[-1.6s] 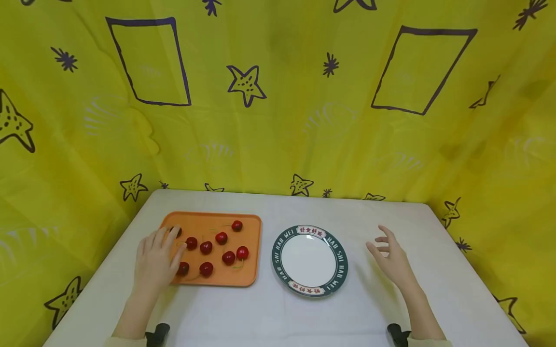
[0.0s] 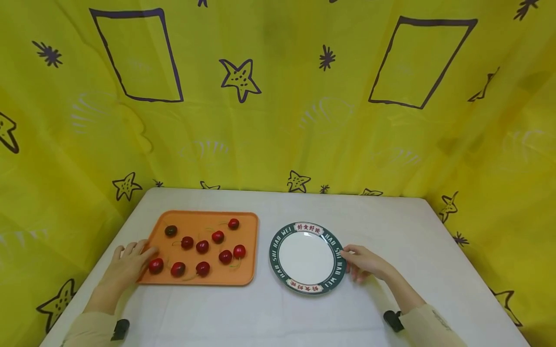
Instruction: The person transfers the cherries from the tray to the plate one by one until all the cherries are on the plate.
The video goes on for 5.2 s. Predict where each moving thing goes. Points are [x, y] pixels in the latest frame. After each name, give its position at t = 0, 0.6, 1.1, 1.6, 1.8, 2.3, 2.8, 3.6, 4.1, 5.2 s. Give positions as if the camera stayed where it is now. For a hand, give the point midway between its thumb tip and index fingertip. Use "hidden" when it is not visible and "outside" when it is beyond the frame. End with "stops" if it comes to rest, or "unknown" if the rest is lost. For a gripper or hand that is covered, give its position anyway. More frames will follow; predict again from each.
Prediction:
red cherry: [156, 266] [156, 266] [159, 264] [166, 258] [166, 251] [187, 233] [224, 223] [270, 223] [293, 228] [318, 242]
left hand: [155, 259] [150, 260] [149, 258] [149, 259] [152, 256] [178, 243] [217, 230] [263, 229] [288, 232] [314, 243]

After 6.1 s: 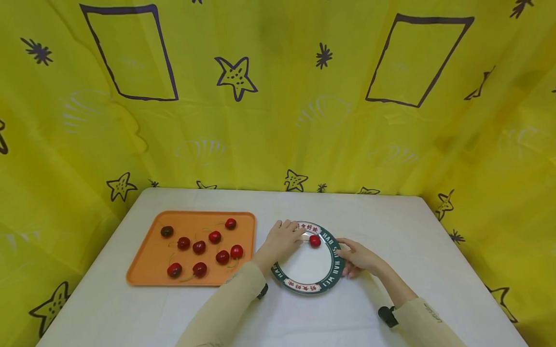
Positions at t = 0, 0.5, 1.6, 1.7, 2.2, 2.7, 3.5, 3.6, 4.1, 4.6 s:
red cherry: [175, 270] [175, 270] [175, 270] [175, 270] [175, 270] [175, 268] [180, 263] [181, 262] [190, 253] [234, 240]
left hand: [307, 236] [288, 243] [196, 250] [187, 250] [170, 262] [171, 265] [176, 264] [176, 264] [190, 255] [234, 242]

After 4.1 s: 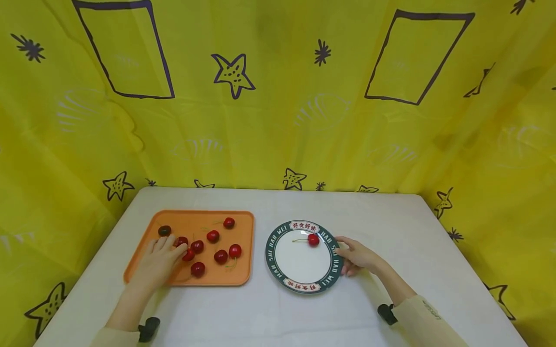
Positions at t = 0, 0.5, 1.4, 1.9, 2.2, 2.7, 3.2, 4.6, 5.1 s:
red cherry: [188, 254] [232, 239] [287, 228] [299, 230] stops
left hand: [187, 255] [232, 242] [288, 227] [300, 229] [299, 231] [297, 232] [295, 230] [227, 252] [201, 262]

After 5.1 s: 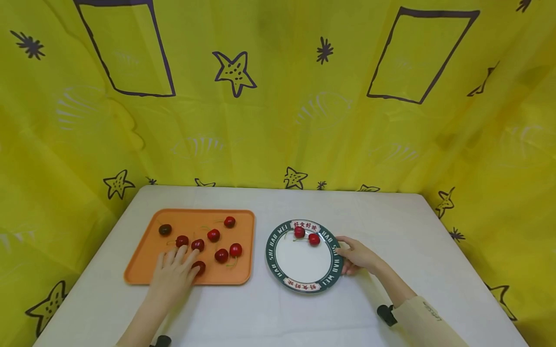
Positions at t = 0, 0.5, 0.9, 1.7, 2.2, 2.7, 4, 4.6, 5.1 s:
red cherry: [199, 268] [199, 268] [199, 268] [198, 267] [215, 253] [258, 239] [289, 242] stops
left hand: [202, 262] [193, 269] [192, 271] [192, 272] [206, 259] [250, 246] [283, 242] [285, 240] [270, 238]

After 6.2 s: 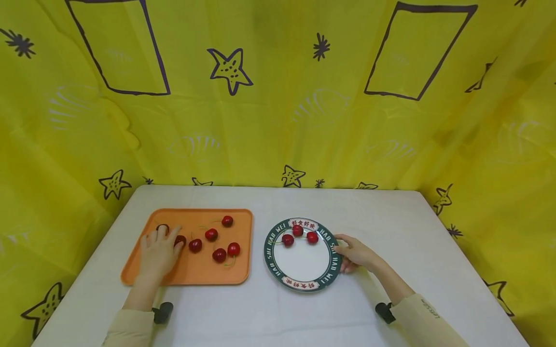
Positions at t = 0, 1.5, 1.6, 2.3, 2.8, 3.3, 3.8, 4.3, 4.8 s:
red cherry: [181, 241] [180, 241] [180, 239] [214, 225] [247, 222] [279, 228] [300, 235] [300, 244] [302, 244]
left hand: [185, 236] [174, 244] [176, 241] [206, 231] [240, 228] [272, 231] [294, 236] [298, 242] [296, 243]

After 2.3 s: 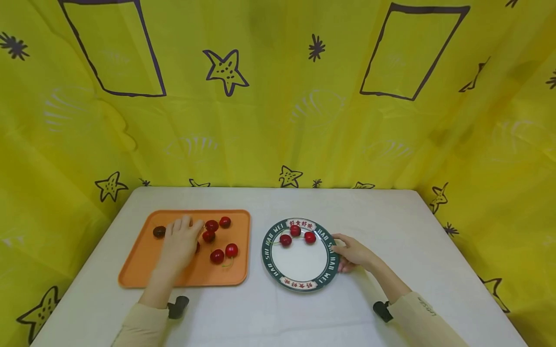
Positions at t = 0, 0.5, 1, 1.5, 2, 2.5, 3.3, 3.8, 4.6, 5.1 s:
red cherry: [211, 226] [244, 223] [277, 228] [298, 235] [298, 244] stops
left hand: [203, 232] [238, 228] [270, 231] [292, 236] [295, 242] [294, 243] [270, 232] [231, 229] [190, 235] [185, 245]

